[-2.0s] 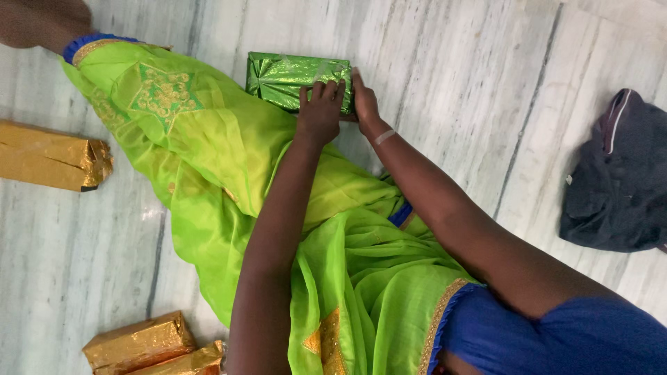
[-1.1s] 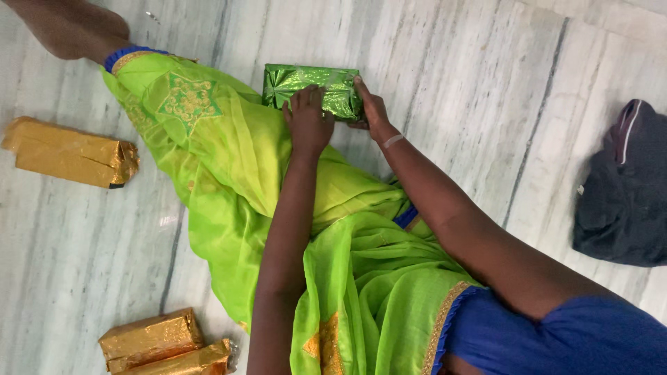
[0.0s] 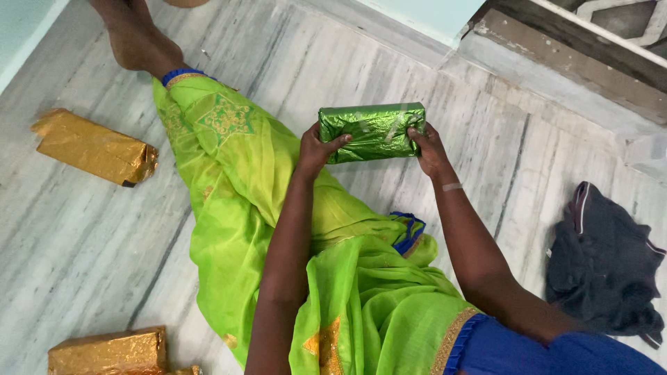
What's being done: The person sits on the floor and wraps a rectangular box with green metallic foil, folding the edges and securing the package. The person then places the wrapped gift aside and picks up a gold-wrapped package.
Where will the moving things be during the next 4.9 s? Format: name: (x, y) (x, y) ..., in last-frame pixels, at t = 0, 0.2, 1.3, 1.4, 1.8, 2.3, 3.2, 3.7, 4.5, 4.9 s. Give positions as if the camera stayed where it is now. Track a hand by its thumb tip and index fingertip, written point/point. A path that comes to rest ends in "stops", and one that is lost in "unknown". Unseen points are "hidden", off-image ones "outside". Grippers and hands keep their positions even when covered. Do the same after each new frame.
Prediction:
green foil-wrapped box: (372, 132) (370, 137) (382, 162) (381, 160) (362, 127) (354, 122) (346, 130) (313, 194) (211, 163) (67, 129)
left hand: (348, 139)/(340, 126) (348, 142)/(341, 127) (356, 165)/(356, 139) (354, 165)/(356, 139) (334, 135)/(326, 115) (327, 127)/(319, 112) (324, 167)/(304, 150) (305, 242)/(315, 222) (201, 212)/(198, 206) (85, 162)/(103, 156)
right hand: (411, 131)/(409, 121) (411, 119)/(416, 91) (374, 143)/(386, 141) (381, 138)/(383, 137) (408, 121)/(415, 91) (368, 133)/(408, 87) (420, 113)/(384, 111) (367, 129)/(320, 137) (307, 134)/(285, 121) (242, 214)/(231, 192)

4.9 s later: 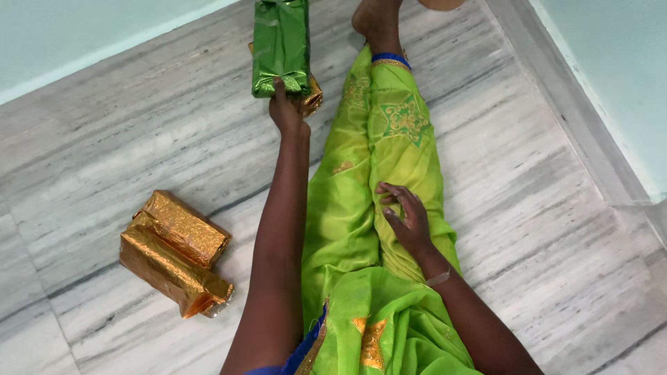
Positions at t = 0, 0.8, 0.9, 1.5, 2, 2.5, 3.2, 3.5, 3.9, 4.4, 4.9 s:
green foil-wrapped box: (281, 46) (284, 67) (284, 67) (284, 67) (284, 67) (284, 67) (284, 67) (285, 65) (260, 49) (288, 57) (289, 66)
long gold foil package with an open end: (173, 271) (173, 271) (172, 274) (247, 244) (272, 342) (365, 250) (358, 225) stops
small gold foil-wrapped box: (182, 228) (182, 228) (182, 228) (272, 198) (273, 190) (273, 190) (273, 190) (273, 190) (273, 190) (273, 190) (281, 180)
left hand: (278, 79)/(288, 82) (136, 228)/(90, 253) (151, 229)/(108, 247) (258, 200)/(219, 191) (265, 237)/(133, 234) (325, 263)/(327, 215) (322, 128)/(285, 90) (322, 107)/(294, 78) (240, 80)/(254, 71) (266, 86)/(281, 70) (291, 170)/(269, 154)
right hand: (381, 209)/(382, 184) (364, 214)/(364, 195) (362, 215)/(363, 196) (358, 222)/(361, 206) (398, 201)/(386, 184) (442, 196)/(418, 186) (429, 192)/(413, 183) (433, 191)/(414, 184) (439, 189)/(418, 182) (444, 189)/(419, 183) (434, 186)/(415, 179)

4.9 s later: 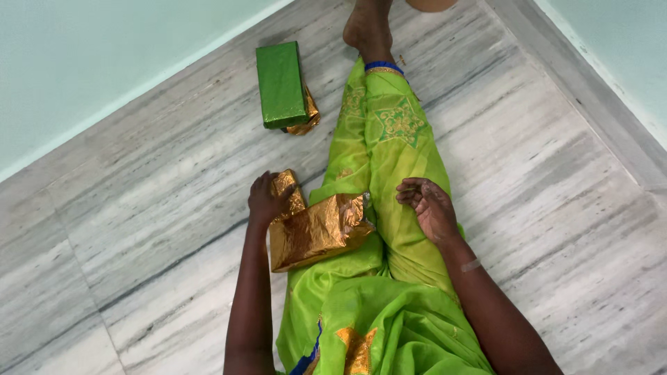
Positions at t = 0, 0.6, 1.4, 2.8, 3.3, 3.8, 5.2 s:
long gold foil package with an open end: (319, 231) (319, 231) (281, 240) (407, 203) (396, 201) (391, 201) (403, 202)
small gold foil-wrapped box: (286, 195) (269, 194) (235, 250) stops
left hand: (296, 184)/(276, 172) (285, 203)/(250, 186) (294, 250)/(260, 208) (352, 245)/(343, 211) (366, 226)/(332, 214) (358, 227)/(345, 228) (326, 228)/(326, 230)
right hand: (426, 185)/(408, 181) (425, 182)/(407, 178) (425, 184)/(407, 180) (459, 184)/(477, 172) (398, 193)/(411, 171) (368, 198)/(373, 186) (370, 198)/(375, 186)

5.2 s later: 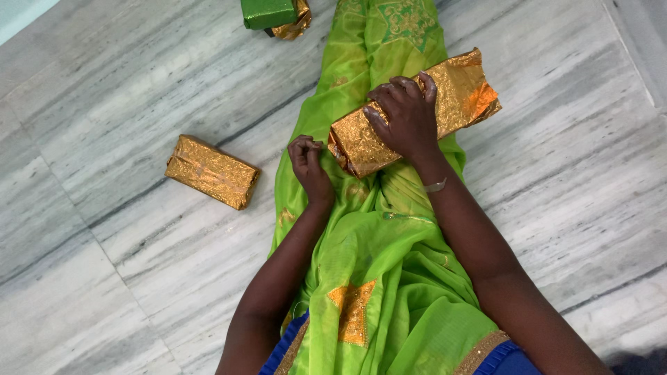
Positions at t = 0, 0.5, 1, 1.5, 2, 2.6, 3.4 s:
left hand: (315, 147)/(315, 149) (365, 161)/(357, 160) (422, 185)/(426, 178) (420, 183)/(428, 166) (354, 178)/(357, 163) (349, 182)/(348, 170) (373, 183)/(378, 178)

